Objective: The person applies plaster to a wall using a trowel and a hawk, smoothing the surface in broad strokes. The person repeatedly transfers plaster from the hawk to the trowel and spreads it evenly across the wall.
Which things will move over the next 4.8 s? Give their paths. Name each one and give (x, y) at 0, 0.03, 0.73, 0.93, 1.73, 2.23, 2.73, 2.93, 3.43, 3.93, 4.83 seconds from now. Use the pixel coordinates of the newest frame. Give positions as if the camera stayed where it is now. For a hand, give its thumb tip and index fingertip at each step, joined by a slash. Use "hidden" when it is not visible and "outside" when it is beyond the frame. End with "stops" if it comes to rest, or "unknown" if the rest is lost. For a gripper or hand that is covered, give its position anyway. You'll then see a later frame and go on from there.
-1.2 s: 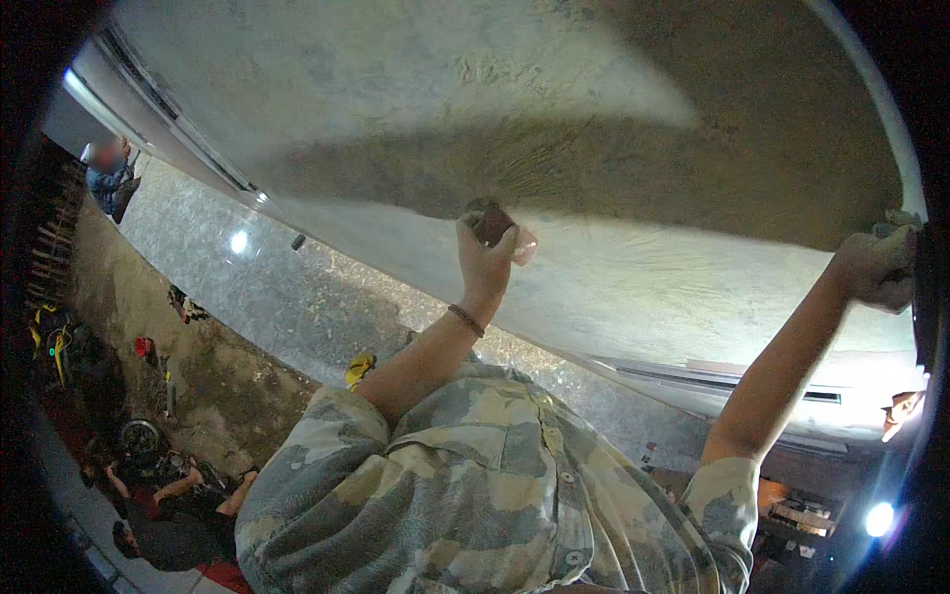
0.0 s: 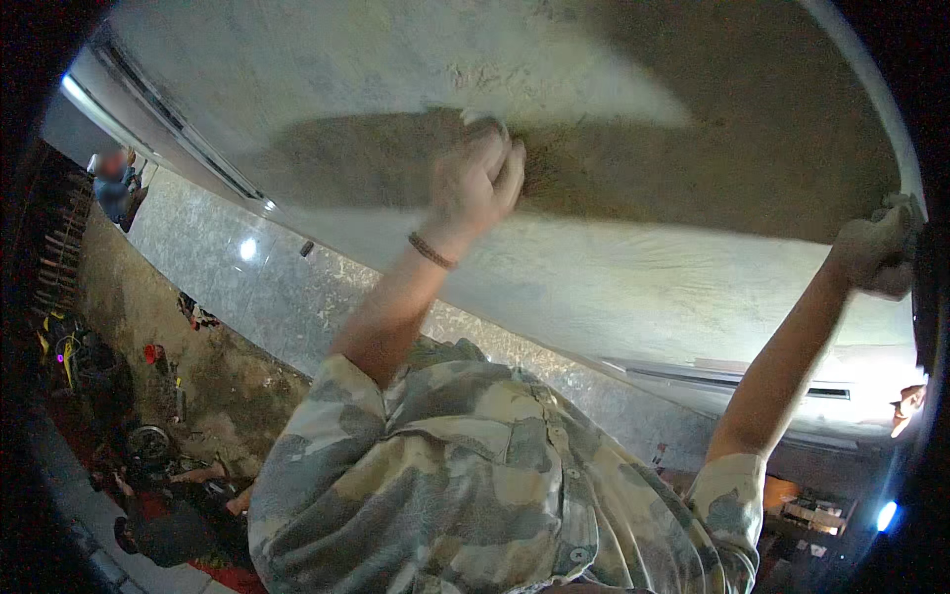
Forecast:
plaster-covered putty knife: (901, 208) (900, 206) (684, 259) (563, 383) (549, 355) (530, 329) (573, 357) (593, 389) (634, 404) (635, 377) (706, 361)
reddish-brown folded sandpaper: (487, 137) (482, 123) (492, 282) (352, 325) (507, 359) (489, 361) (540, 375) (566, 400) (599, 420) (607, 377) (700, 343)
left hand: (542, 189)/(522, 191) (534, 175)/(513, 177) (487, 271)/(487, 272) (382, 311)/(379, 314) (515, 347)/(515, 343) (506, 340)/(511, 328) (550, 364)/(554, 357) (577, 396)/(580, 389) (615, 409)/(611, 411) (615, 377)/(619, 366) (698, 350)/(705, 334)
right hand: (902, 202)/(893, 191) (902, 202)/(893, 192) (660, 285)/(664, 282) (551, 395)/(555, 404) (540, 386)/(535, 374) (526, 361)/(518, 353) (562, 382)/(564, 372) (580, 407)/(583, 398) (617, 421)/(623, 416) (620, 397)/(627, 387) (683, 382)/(691, 373)

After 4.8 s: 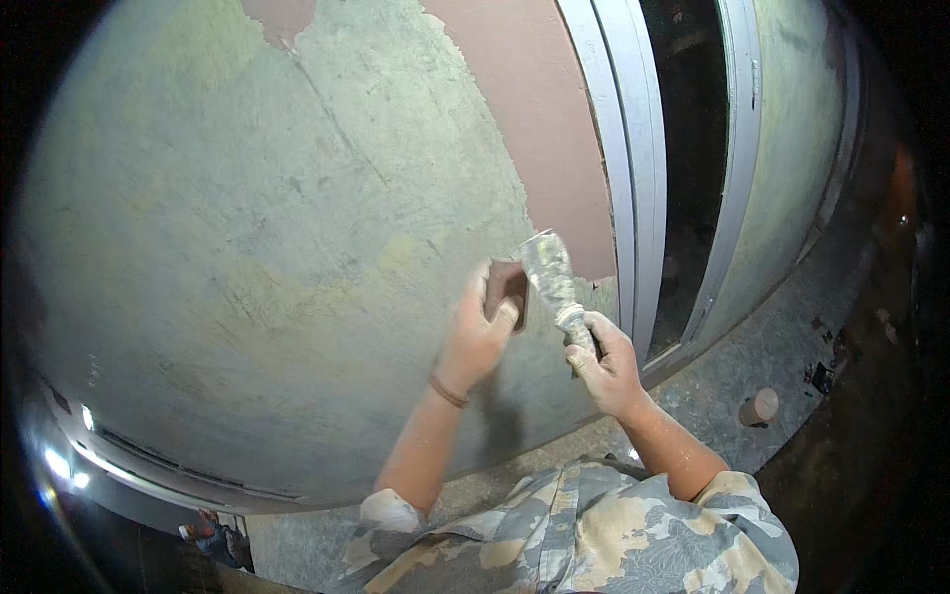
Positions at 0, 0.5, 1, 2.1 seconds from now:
plaster-covered putty knife: (558, 290) (574, 290) (558, 268) (540, 277)
reddish-brown folded sandpaper: (506, 291) (492, 304) (452, 219) (449, 225)
left hand: (509, 303)/(502, 275) (506, 313)/(486, 297) (464, 240)/(463, 191) (469, 243)/(452, 192)
right hand: (565, 352)/(568, 325) (582, 347)/(591, 316) (579, 322)/(580, 284) (560, 325)/(559, 287)

